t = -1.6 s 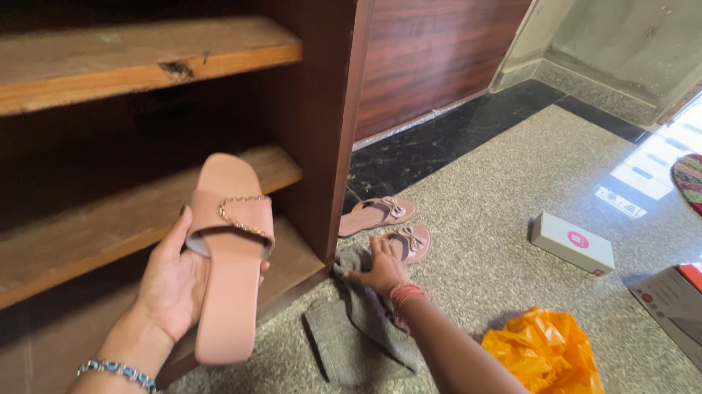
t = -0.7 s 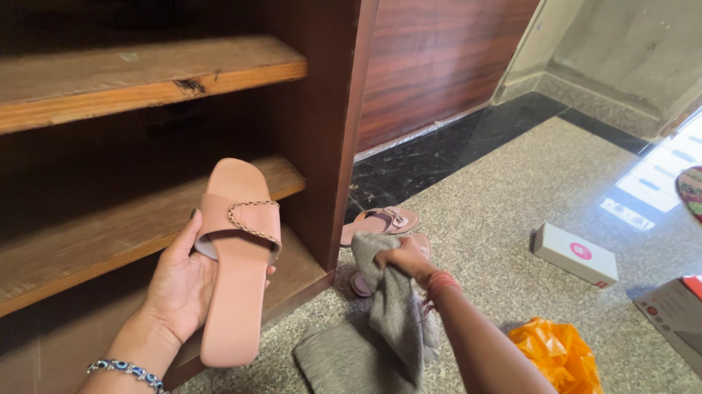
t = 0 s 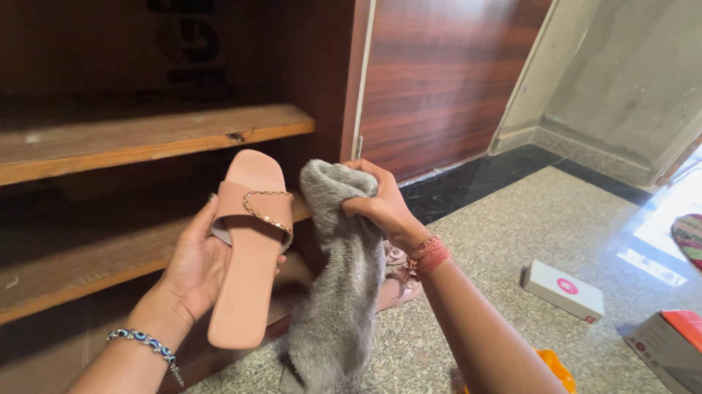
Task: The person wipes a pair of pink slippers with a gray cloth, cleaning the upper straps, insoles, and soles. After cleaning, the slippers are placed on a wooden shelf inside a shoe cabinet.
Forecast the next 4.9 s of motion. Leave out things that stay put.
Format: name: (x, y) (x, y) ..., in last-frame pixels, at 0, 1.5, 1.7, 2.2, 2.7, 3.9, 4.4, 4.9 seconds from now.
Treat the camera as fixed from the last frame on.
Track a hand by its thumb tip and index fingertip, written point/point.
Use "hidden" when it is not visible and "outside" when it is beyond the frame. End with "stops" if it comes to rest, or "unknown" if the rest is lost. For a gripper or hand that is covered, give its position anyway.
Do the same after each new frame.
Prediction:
pink slipper with gold chain: (251, 247) (242, 221) (242, 220) (241, 217) (248, 224) (252, 224) (251, 224) (241, 211)
gray knitted cloth: (338, 274) (326, 291) (330, 290) (328, 296) (337, 300) (333, 308) (329, 307) (334, 304)
left hand: (212, 194)/(275, 220) (230, 172)/(263, 199) (226, 172)/(266, 197) (206, 169)/(251, 180) (209, 175)/(259, 182) (216, 176)/(264, 186) (220, 176)/(263, 190) (190, 161)/(254, 166)
right hand: (344, 206)/(335, 174) (289, 200)/(291, 161) (300, 201)/(313, 171) (290, 203)/(296, 162) (294, 199)/(304, 163) (287, 194)/(297, 155) (292, 200)/(301, 163) (310, 206)/(315, 167)

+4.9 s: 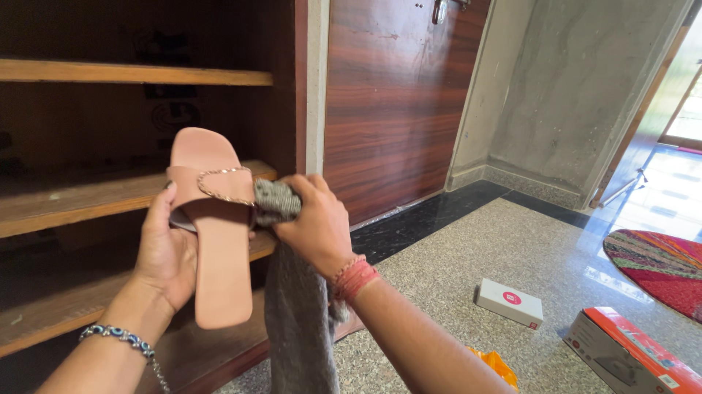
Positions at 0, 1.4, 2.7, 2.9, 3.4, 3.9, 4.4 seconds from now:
pink slipper with gold chain: (217, 225) (225, 238) (229, 240) (236, 239) (230, 233) (230, 234) (234, 242)
left hand: (172, 183)/(229, 187) (193, 196)/(235, 205) (204, 196)/(247, 213) (211, 193)/(253, 211) (203, 190)/(243, 204) (203, 192)/(246, 206) (208, 198)/(253, 212)
right hand: (279, 218)/(282, 184) (270, 216)/(272, 182) (281, 217)/(286, 183) (266, 210)/(272, 178) (260, 208)/(263, 175) (260, 210)/(264, 178) (262, 216)/(267, 183)

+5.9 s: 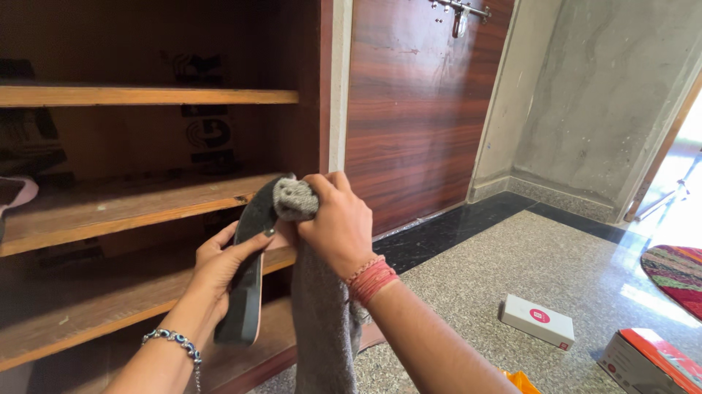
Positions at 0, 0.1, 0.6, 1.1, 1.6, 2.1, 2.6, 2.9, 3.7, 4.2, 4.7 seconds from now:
pink slipper with gold chain: (253, 260) (251, 261) (254, 256) (252, 262) (242, 243) (236, 250) (234, 256) (235, 260) (246, 261) (249, 261) (238, 269)
gray knitted cloth: (321, 293) (323, 296) (318, 298) (299, 295) (304, 289) (295, 311) (286, 309) (280, 312) (296, 300) (305, 300) (313, 287)
left hand: (267, 240)/(257, 225) (269, 238)/(259, 220) (249, 230)/(251, 223) (250, 224)/(264, 246) (262, 256)/(260, 245) (261, 262)/(261, 245) (256, 265)/(259, 249) (251, 270)/(252, 248) (248, 280)/(238, 234) (251, 281)/(235, 233) (238, 288)/(258, 272)
right hand: (308, 215)/(306, 180) (306, 219)/(304, 184) (297, 223)/(308, 191) (280, 225)/(289, 193) (294, 205)/(305, 176) (256, 237)/(264, 198) (258, 237)/(261, 197) (254, 248)/(253, 204) (284, 238)/(280, 198) (294, 239)/(296, 197) (310, 218)/(316, 186)

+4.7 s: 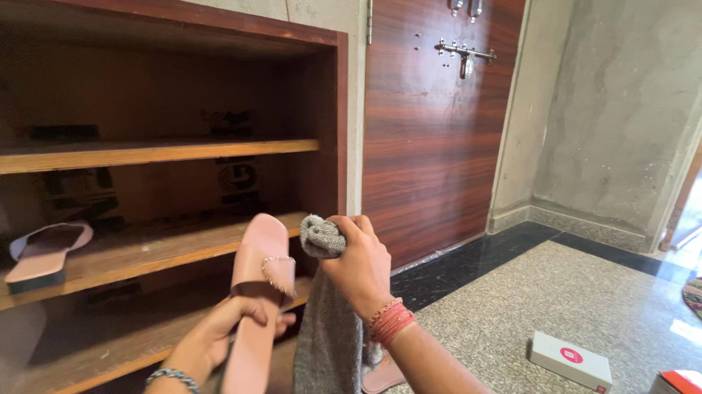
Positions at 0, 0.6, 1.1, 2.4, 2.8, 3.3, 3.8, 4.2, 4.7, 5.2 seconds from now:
pink slipper with gold chain: (259, 301) (273, 329) (274, 329) (273, 330) (276, 340) (262, 313) (261, 310) (266, 316) (271, 304) (273, 310)
gray knitted cloth: (329, 317) (349, 328) (338, 328) (341, 330) (346, 334) (339, 334) (340, 339) (332, 335) stops
left hand: (260, 319)/(277, 304) (263, 348)/(283, 347) (268, 344)/(285, 345) (273, 344)/(286, 332) (270, 352)/(280, 336) (264, 327)/(277, 329) (262, 326)/(275, 327) (270, 336)/(278, 331) (274, 320)/(285, 307) (279, 331)/(290, 318)
right hand: (325, 253)/(330, 224) (332, 265)/(322, 233) (334, 263)/(321, 227) (339, 262)/(330, 229) (339, 265)/(330, 231) (332, 276)/(322, 246) (330, 287)/(319, 254) (329, 277)/(316, 244) (321, 274)/(312, 242) (328, 273)/(317, 241)

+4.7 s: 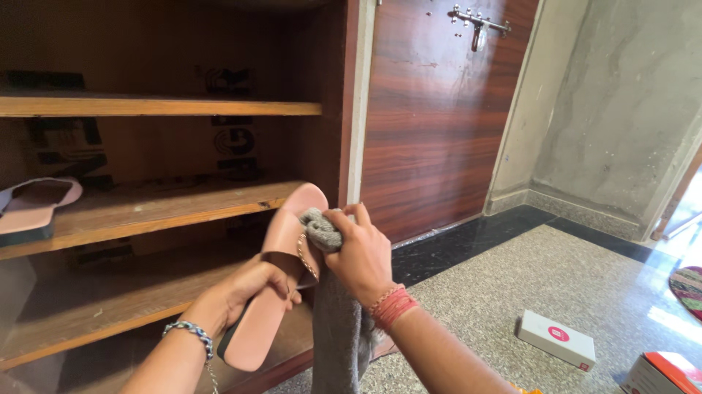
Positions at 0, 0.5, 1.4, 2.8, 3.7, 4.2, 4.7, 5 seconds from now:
pink slipper with gold chain: (279, 274) (281, 280) (270, 220) (267, 222) (252, 225) (245, 226) (233, 223) (211, 208)
gray knitted cloth: (338, 310) (342, 307) (328, 334) (314, 316) (309, 316) (312, 307) (311, 310) (312, 327)
left hand: (281, 289)/(293, 277) (286, 300)/(297, 289) (252, 201)/(290, 206) (215, 193)/(268, 187) (216, 189)/(254, 188) (210, 190)/(249, 190) (194, 189)/(235, 183) (153, 174)/(206, 160)
right hand: (332, 247)/(324, 214) (339, 246)/(330, 212) (292, 258)/(305, 221) (292, 243)/(316, 216) (275, 244)/(302, 223) (285, 242)/(311, 216) (282, 252)/(306, 222) (280, 289)/(294, 249)

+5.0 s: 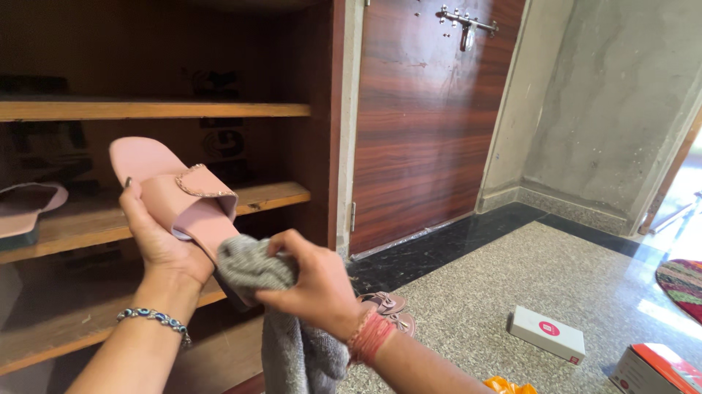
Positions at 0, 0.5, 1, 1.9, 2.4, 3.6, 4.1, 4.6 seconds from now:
pink slipper with gold chain: (189, 212) (177, 206) (176, 209) (203, 220) (205, 220) (192, 223) (189, 226) (234, 236)
gray knitted cloth: (294, 331) (292, 330) (287, 329) (290, 331) (287, 332) (295, 329) (298, 317) (278, 340)
left hand: (126, 178)/(183, 163) (120, 180)/(172, 167) (110, 183)/(160, 167) (162, 189)/(206, 182) (160, 181)/(199, 171) (145, 187)/(190, 184) (122, 198)/(181, 182) (156, 212)/(217, 196)
right hand: (261, 293)/(275, 252) (252, 287)/(267, 246) (252, 284)/(270, 250) (249, 282)/(263, 246) (252, 281)/(267, 246) (265, 277)/(286, 248) (287, 257)/(307, 235) (295, 225)/(254, 256)

